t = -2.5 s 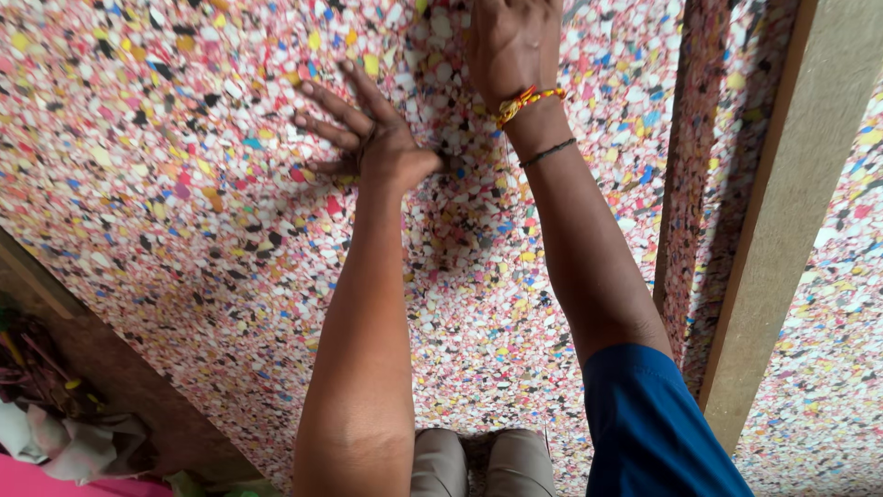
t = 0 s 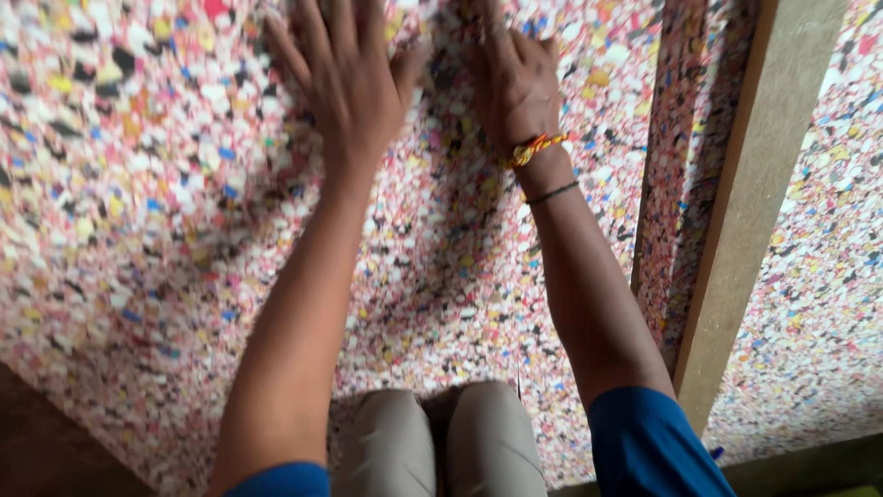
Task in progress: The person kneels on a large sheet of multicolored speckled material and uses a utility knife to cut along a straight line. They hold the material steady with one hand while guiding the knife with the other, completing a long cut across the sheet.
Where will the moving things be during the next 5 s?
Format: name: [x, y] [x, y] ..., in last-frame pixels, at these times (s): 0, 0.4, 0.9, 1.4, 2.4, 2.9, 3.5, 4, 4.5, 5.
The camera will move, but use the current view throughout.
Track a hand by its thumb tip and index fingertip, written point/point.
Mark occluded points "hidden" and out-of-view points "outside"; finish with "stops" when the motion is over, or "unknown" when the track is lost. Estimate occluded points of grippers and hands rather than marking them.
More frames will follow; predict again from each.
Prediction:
long-bladed knife with yellow handle: hidden hidden hidden hidden [489, 88] [498, 106] [494, 137] [502, 158] [504, 184] [504, 184]
left hand: [416, 36]/outside [431, 201]/[395, 153] [429, 201]/[395, 154] [429, 200]/[394, 151] [439, 257]/[400, 215] [446, 298]/[414, 263] stops
right hand: [477, 46]/outside [490, 23]/outside [483, 9]/outside unknown

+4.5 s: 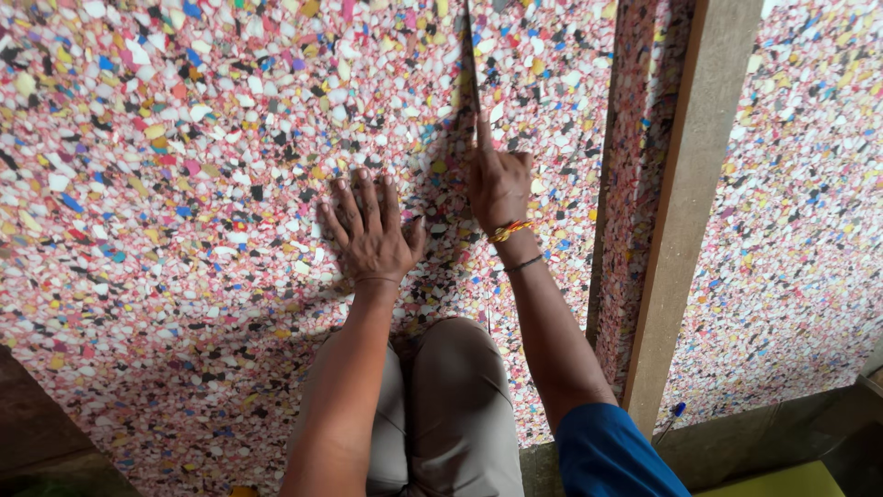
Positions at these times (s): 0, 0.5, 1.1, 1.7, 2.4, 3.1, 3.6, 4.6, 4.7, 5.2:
long-bladed knife with yellow handle: [475, 86] [475, 81] [470, 75] [475, 108] [478, 94] [480, 156] [482, 195] [487, 225] [487, 223] [483, 201]
left hand: [417, 215]/[384, 174] [419, 214]/[384, 175] [418, 216]/[382, 177] [418, 216]/[383, 176] [419, 215]/[383, 175] [421, 215]/[384, 176] [424, 222]/[386, 180] [445, 294]/[404, 241] [456, 345]/[433, 306] [470, 391]/[436, 332]
right hand: [476, 144]/[483, 108] [474, 142]/[486, 101] [477, 140]/[483, 99] [476, 166]/[486, 127] [479, 151]/[486, 115] [482, 209]/[488, 176] [482, 249]/[489, 220] [476, 258]/[504, 238] [476, 254]/[509, 231] [474, 234]/[492, 211]

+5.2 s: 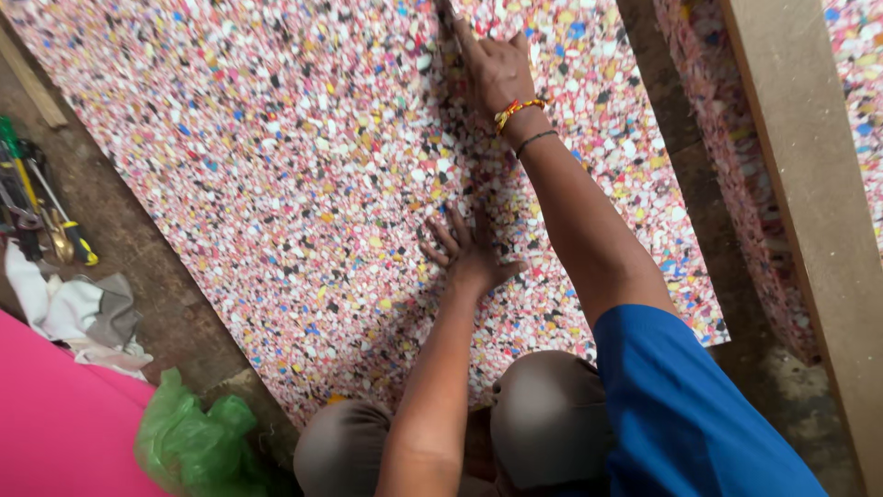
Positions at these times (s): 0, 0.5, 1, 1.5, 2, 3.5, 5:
long-bladed knife with yellow handle: [451, 11] [473, 55] [492, 96] [509, 138] [514, 148] [579, 286] [597, 340]
left hand: [528, 268]/[473, 206] [530, 268]/[472, 201] [518, 272]/[470, 201] [519, 271]/[472, 201] [524, 270]/[475, 200] [525, 262]/[476, 215] [582, 370]/[542, 308]

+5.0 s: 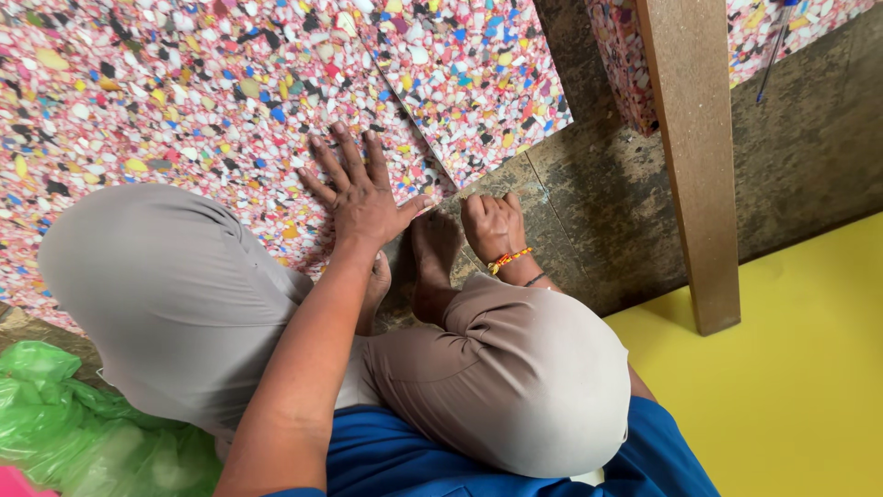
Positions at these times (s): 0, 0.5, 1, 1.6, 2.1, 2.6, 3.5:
long-bladed knife with yellow handle: [439, 162] [452, 179] [443, 161] [447, 173] [451, 172] [454, 172] hidden
left hand: [427, 201]/[366, 134] [427, 201]/[368, 133] [427, 202]/[367, 135] [427, 200]/[369, 133] [425, 201]/[370, 131] [427, 201]/[371, 131] [423, 192]/[433, 153]
right hand: [467, 206]/[474, 211] [485, 230]/[493, 235] [473, 211]/[478, 206] [471, 205]/[476, 201] [471, 208]/[475, 203] [484, 230]/[488, 225] [576, 281]/[581, 278]

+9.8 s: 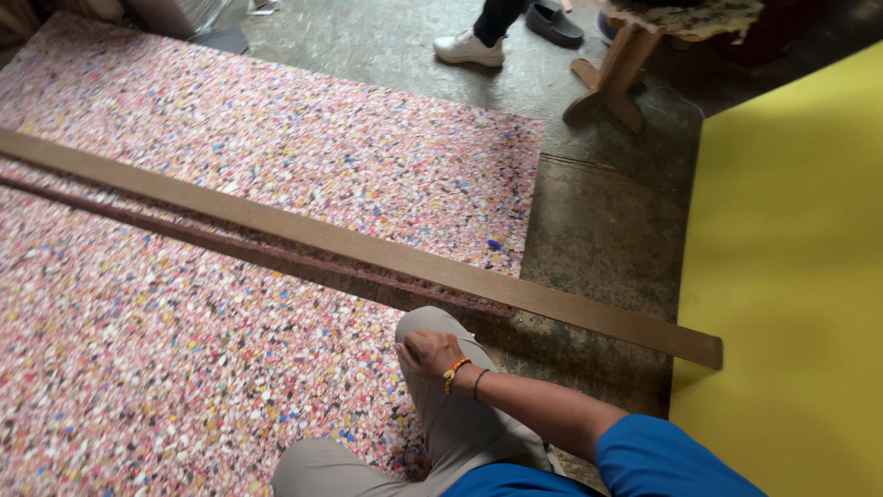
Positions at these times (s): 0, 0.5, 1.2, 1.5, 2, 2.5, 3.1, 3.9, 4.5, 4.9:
right hand: [399, 347]/[416, 350] [400, 344]/[418, 347] [396, 343]/[415, 346] [397, 342]/[417, 345] [398, 343]/[416, 345] [402, 343]/[415, 342] [362, 412]/[329, 387] [355, 450]/[316, 436] [343, 398]/[330, 416] [319, 404]/[307, 405]

